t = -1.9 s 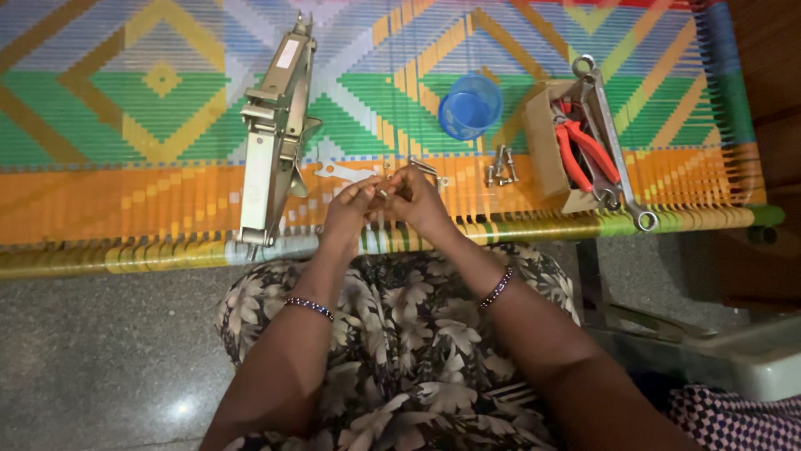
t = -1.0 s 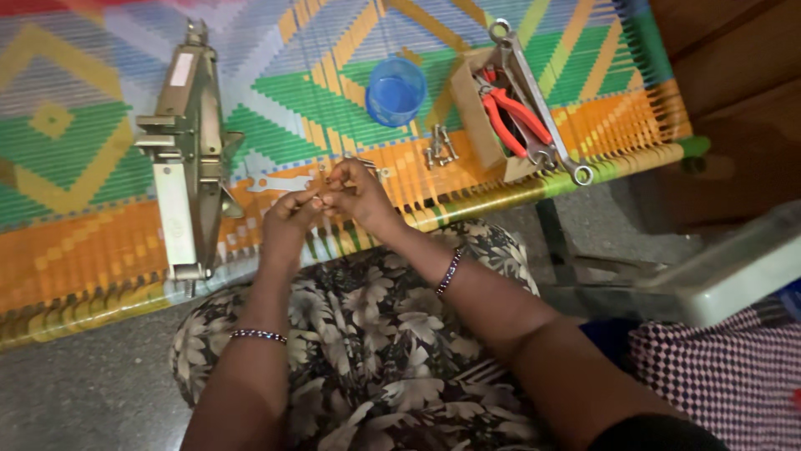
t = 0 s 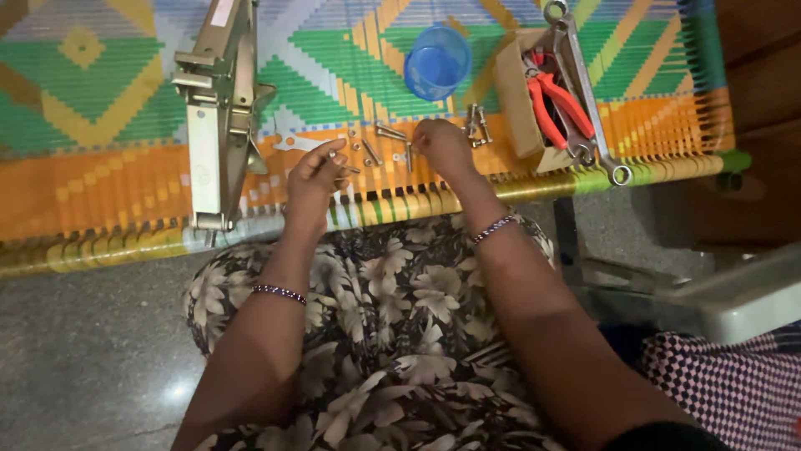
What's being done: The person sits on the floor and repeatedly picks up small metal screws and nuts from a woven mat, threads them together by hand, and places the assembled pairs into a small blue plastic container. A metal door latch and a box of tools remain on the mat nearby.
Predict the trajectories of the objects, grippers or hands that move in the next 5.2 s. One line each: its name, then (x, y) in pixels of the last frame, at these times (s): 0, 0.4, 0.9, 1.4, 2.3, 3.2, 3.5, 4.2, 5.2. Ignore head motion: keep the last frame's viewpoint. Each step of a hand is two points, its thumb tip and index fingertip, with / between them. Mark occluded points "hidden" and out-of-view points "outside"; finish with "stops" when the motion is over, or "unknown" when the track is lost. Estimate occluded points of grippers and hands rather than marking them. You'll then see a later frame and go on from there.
short steel bolt: (333, 154) (327, 151) (330, 154) (337, 158) (340, 168) stops
flat steel washer: hidden hidden hidden (382, 143) (352, 167) (351, 170) hidden hidden (348, 170)
small hex nut: (368, 162) (368, 162) (373, 158) hidden hidden (353, 161) (349, 168) hidden (349, 167)
left hand: (339, 157)/(341, 142) (329, 157)/(331, 139) (329, 157)/(334, 145) (336, 159)/(341, 150) (349, 174)/(343, 155) (350, 173)/(353, 162) (349, 174)/(354, 164) (354, 178)/(353, 171) (347, 174)/(349, 163)
right hand: (420, 143)/(419, 138) (409, 140)/(419, 133) (377, 159)/(369, 150) (397, 132)/(395, 127) (358, 164)/(351, 160) (361, 162)/(358, 152) (357, 169)/(346, 161) (354, 175)/(351, 166) (381, 171)/(357, 170)

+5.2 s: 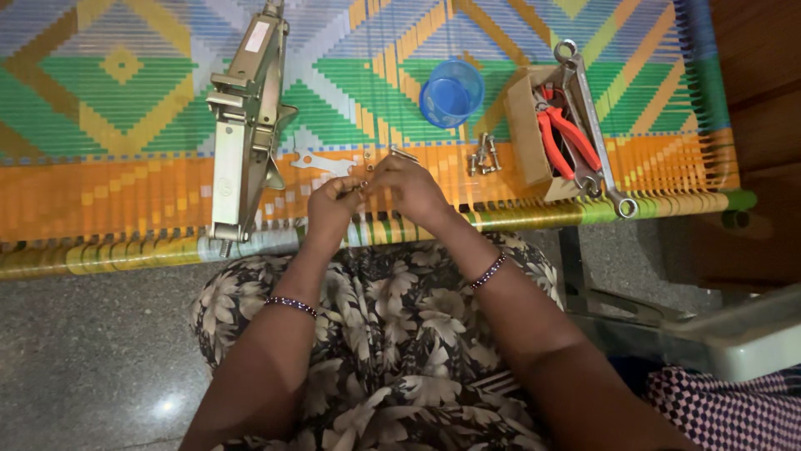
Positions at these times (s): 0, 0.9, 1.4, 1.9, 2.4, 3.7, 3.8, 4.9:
short steel bolt: (359, 188) (386, 183) (358, 188) (366, 185) (372, 185) (373, 180) (378, 178) (421, 155)
left hand: (360, 192)/(363, 182) (359, 193)/(361, 185) (359, 194)/(362, 184) (360, 195)/(362, 183) (358, 194)/(361, 183) (349, 182)/(349, 174) (348, 182)/(349, 179) (346, 181)/(345, 172)
right hand: (394, 191)/(372, 189) (368, 201)/(363, 183) (388, 198)/(368, 194) (387, 189)/(373, 189) (387, 188)/(367, 182) (370, 186)/(365, 175) (369, 184)/(363, 174) (403, 167)/(402, 157)

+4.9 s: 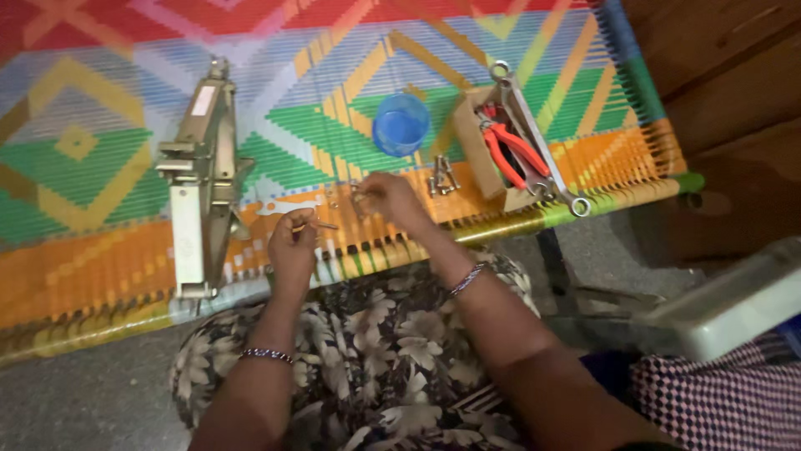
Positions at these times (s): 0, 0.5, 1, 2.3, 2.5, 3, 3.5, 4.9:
short steel bolt: (359, 194) (382, 186) (409, 176) stops
left hand: (312, 223)/(309, 214) (298, 224)/(299, 215) (296, 226)/(298, 217) (344, 229)/(324, 202) (343, 233)/(324, 201) (335, 237)/(320, 210) (322, 220)/(316, 221) (296, 211)/(296, 201)
right hand: (366, 201)/(364, 191) (426, 179)/(421, 176) (362, 225)/(342, 217) (372, 228)/(365, 211) (372, 236)/(362, 201) (374, 229)/(358, 196) (368, 225)/(365, 210) (354, 210)/(344, 190)

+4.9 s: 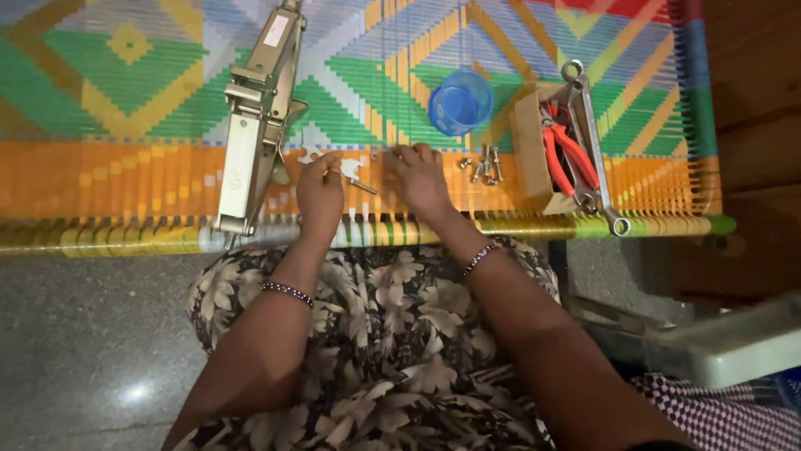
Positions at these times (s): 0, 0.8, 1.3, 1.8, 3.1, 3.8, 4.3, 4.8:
long steel bolt: (363, 187) (363, 187) (363, 187) (363, 187) (349, 136) (370, 162) (369, 167) (371, 175)
left hand: (336, 166)/(337, 156) (343, 172)/(343, 161) (347, 177)/(352, 162) (354, 186)/(363, 175) (332, 152)/(328, 148) (355, 179)/(352, 174) stops
right hand: (392, 178)/(387, 156) (432, 169)/(430, 163) (404, 185)/(396, 172) (424, 158)/(424, 152) (419, 170)/(413, 159) (393, 196)/(388, 189) (421, 181)/(418, 170) (398, 185)/(395, 173)

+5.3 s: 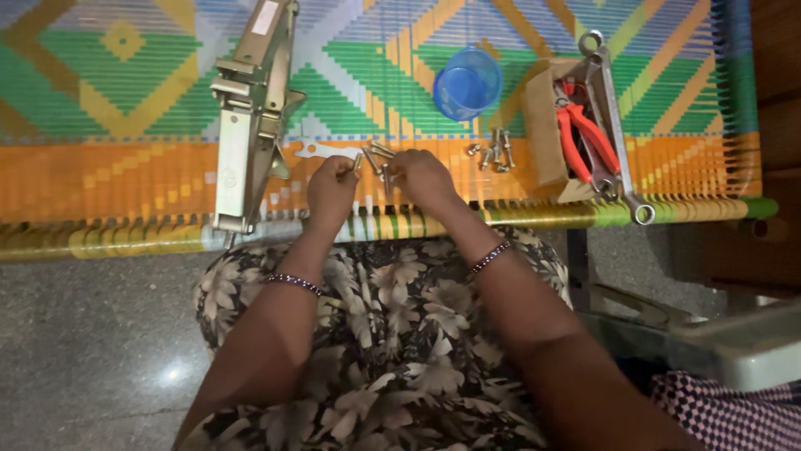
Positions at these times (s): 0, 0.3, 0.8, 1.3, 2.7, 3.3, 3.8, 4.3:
long steel bolt: (355, 164) (355, 165) (368, 180) (365, 174) (380, 173) (378, 171) (380, 169) (386, 172)
flat steel washer: hidden hidden hidden hidden (393, 163) (380, 174) stops
small hex nut: hidden hidden hidden hidden hidden hidden (430, 157) (394, 163)
left hand: (358, 172)/(350, 165) (360, 173)/(352, 166) (353, 178)/(361, 172) (355, 170)/(359, 155) (382, 178)/(385, 171) (373, 181)/(373, 162) (379, 179)/(384, 177) (378, 182)/(388, 181)
right hand: (394, 181)/(394, 171) (400, 175)/(399, 169) (401, 161)/(394, 150) (399, 169)/(403, 160) (395, 162)/(392, 158) (439, 177)/(444, 166) (422, 160)/(420, 146) (396, 169)/(391, 149)

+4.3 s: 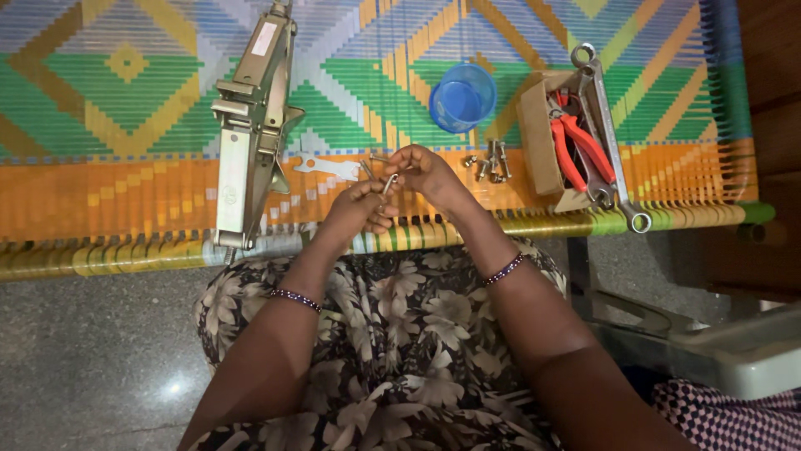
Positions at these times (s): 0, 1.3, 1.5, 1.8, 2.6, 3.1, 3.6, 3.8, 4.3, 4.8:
long steel bolt: (388, 185) (390, 192) (389, 190) (379, 184) (377, 184) (369, 183) (373, 189) (372, 184) (377, 188) (370, 187)
small hex nut: (396, 177) (397, 192) (395, 186) (384, 179) (382, 180) (375, 180) (378, 186) (377, 183) (381, 187) hidden
left hand: (381, 195)/(391, 193) (394, 203)/(390, 201) (387, 197)/(386, 197) (377, 188)/(382, 194) (374, 189)/(379, 194) (370, 186)/(372, 191) (373, 193)/(368, 194) (368, 189)/(366, 185) stops
right hand: (398, 182)/(393, 163) (387, 181)/(384, 175) (391, 176)/(389, 173) (407, 176)/(391, 174) (398, 187)/(385, 176) (397, 188)/(386, 182) (410, 188)/(384, 181) (401, 193)/(388, 193) (393, 190)/(378, 184) (373, 186)/(381, 177)

